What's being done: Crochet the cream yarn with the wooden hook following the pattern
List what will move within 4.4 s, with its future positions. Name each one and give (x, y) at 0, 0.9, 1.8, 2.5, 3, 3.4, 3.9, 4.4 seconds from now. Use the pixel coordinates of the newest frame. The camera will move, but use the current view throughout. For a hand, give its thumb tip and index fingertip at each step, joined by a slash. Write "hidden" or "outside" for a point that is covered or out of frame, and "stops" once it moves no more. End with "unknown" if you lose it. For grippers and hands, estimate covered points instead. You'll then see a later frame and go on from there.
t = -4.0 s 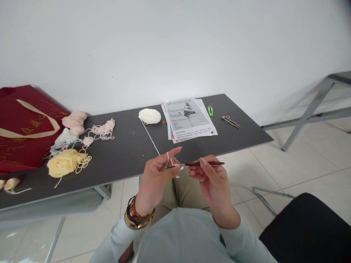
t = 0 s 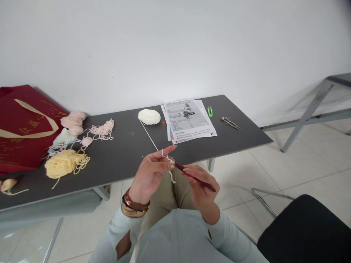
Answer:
wooden-handled crochet hook: (192, 175) (201, 171) (209, 191) (212, 172) (210, 167) (208, 166) (207, 164) (205, 165)
cream yarn crochet piece: (171, 165) (169, 167) (168, 169) (170, 175) (173, 173) stops
left hand: (174, 165)/(176, 147) (174, 165)/(170, 145) (170, 170)/(159, 147) (176, 176)/(174, 154) (178, 174)/(180, 153) (179, 171)/(179, 153) (180, 172)/(176, 150) (178, 169)/(172, 147)
right hand: (187, 176)/(187, 172) (203, 172)/(202, 169) (206, 192)/(203, 190) (212, 171)/(210, 168) (209, 165)/(207, 164) (210, 163)/(207, 162) (209, 161)/(206, 162) (207, 163)/(204, 161)

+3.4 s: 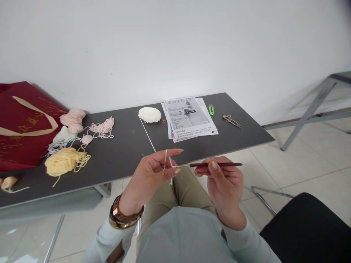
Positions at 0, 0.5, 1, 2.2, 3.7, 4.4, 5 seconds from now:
wooden-handled crochet hook: (210, 165) (209, 163) (206, 164) (205, 198) (199, 163) (194, 164) (201, 166)
left hand: (180, 170)/(180, 152) (181, 170)/(177, 149) (179, 167)/(173, 146) (171, 168)/(162, 148) (177, 163)/(174, 146) (178, 166)/(175, 147) (178, 169)/(175, 149)
right hand: (212, 162)/(209, 161) (211, 160)/(207, 160) (208, 161)/(206, 160) (201, 198)/(196, 194) (202, 160)/(199, 162) (192, 161)/(192, 161) (202, 164)/(200, 162)

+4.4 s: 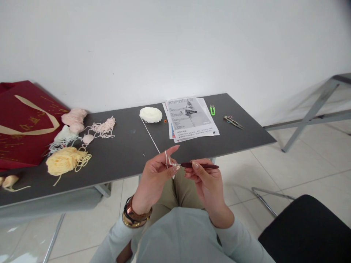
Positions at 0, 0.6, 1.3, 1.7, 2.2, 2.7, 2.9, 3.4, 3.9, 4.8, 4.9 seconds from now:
wooden-handled crochet hook: (196, 165) (203, 167) (207, 172) (207, 169) (205, 167) (209, 175) (211, 177) (209, 174) (211, 169) (207, 169) (208, 169)
left hand: (180, 167)/(177, 147) (180, 170)/(177, 149) (180, 171)/(180, 150) (182, 169)/(186, 152) (181, 168)/(180, 148) (177, 170)/(173, 171) (177, 170)/(174, 174) (174, 171)/(176, 172) (173, 171)/(177, 176) (177, 170)/(174, 148) (177, 170)/(173, 149)
right hand: (195, 162)/(194, 162) (204, 165)/(202, 163) (207, 170)/(206, 168) (207, 167)/(206, 166) (205, 165)/(204, 163) (207, 176)/(207, 174) (209, 178)/(208, 174) (210, 176)/(208, 173) (209, 168)/(207, 165) stops

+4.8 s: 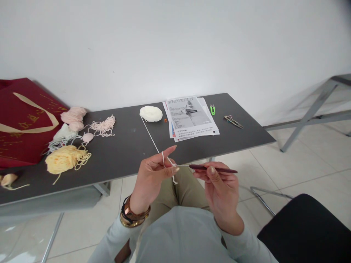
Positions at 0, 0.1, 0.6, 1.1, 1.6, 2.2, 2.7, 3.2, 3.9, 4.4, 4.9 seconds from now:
wooden-handled crochet hook: (208, 168) (209, 168) (210, 166) (211, 167) (210, 167) (211, 169) (211, 171) (203, 164) (204, 162) (200, 164) (198, 162)
cream yarn crochet piece: (174, 168) (174, 168) (174, 170) (173, 172) (172, 175) (172, 175) (172, 169) (172, 164) (172, 163) stops
left hand: (178, 168)/(175, 147) (178, 168)/(174, 147) (178, 170)/(174, 172) (178, 173)/(173, 174) (177, 177)/(180, 161) (176, 179)/(180, 158) (176, 170)/(178, 161) (175, 164)/(177, 152) (175, 162)/(174, 165) (180, 163)/(172, 142) (179, 163)/(170, 143)
right hand: (210, 167)/(208, 164) (211, 166)/(208, 164) (211, 166)/(209, 163) (209, 166)/(206, 163) (207, 168)/(205, 165) (206, 169)/(205, 167) (209, 171)/(207, 167) (203, 163)/(202, 161) (205, 158)/(203, 159) (198, 163)/(199, 162) (198, 158)/(194, 157)

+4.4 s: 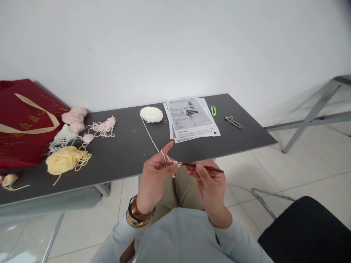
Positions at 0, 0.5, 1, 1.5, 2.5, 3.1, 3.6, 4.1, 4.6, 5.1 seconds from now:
wooden-handled crochet hook: (200, 167) (198, 164) (201, 166) (202, 165) (198, 165) (197, 157) (184, 129) (177, 111) (180, 112) (180, 112)
cream yarn crochet piece: (175, 165) (174, 166) (174, 167) (176, 167) (173, 167) (171, 159) (164, 134) (162, 122) stops
left hand: (179, 165)/(172, 144) (179, 166)/(170, 145) (178, 166)/(172, 149) (180, 166)/(173, 147) (176, 167)/(176, 154) (173, 159)/(173, 146) (165, 135)/(164, 124) (163, 124)/(163, 114) (165, 121)/(162, 112) (165, 121)/(165, 112)
right hand: (198, 166)/(199, 164) (198, 160)/(194, 160) (200, 162)/(197, 163) (201, 160)/(199, 163) (198, 164)/(198, 162) (198, 156)/(197, 155) (183, 125)/(184, 128) (173, 107)/(176, 113) (178, 109)/(179, 112) (179, 110)/(180, 111)

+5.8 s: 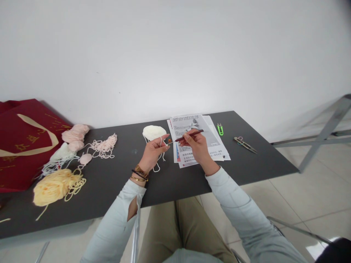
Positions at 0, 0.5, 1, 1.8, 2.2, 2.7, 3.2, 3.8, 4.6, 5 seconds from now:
wooden-handled crochet hook: (186, 137) (186, 137) (185, 138) (184, 143) (184, 141) (186, 138) (189, 138) stops
left hand: (170, 147)/(169, 136) (169, 147)/(168, 136) (169, 148)/(170, 137) (168, 147)/(167, 137) (168, 147)/(168, 138) (170, 149)/(171, 150) (174, 151)/(175, 141) (171, 153)/(175, 143) (174, 150)/(176, 140) (171, 149)/(176, 140)
right hand: (185, 134)/(186, 136) (184, 135)/(186, 136) (184, 136)/(184, 137) (181, 144)/(180, 143) (181, 141)/(181, 142) (184, 137)/(186, 139) (186, 132)/(189, 137) (189, 135)/(190, 137) (185, 134)/(187, 139) (186, 133)/(189, 137)

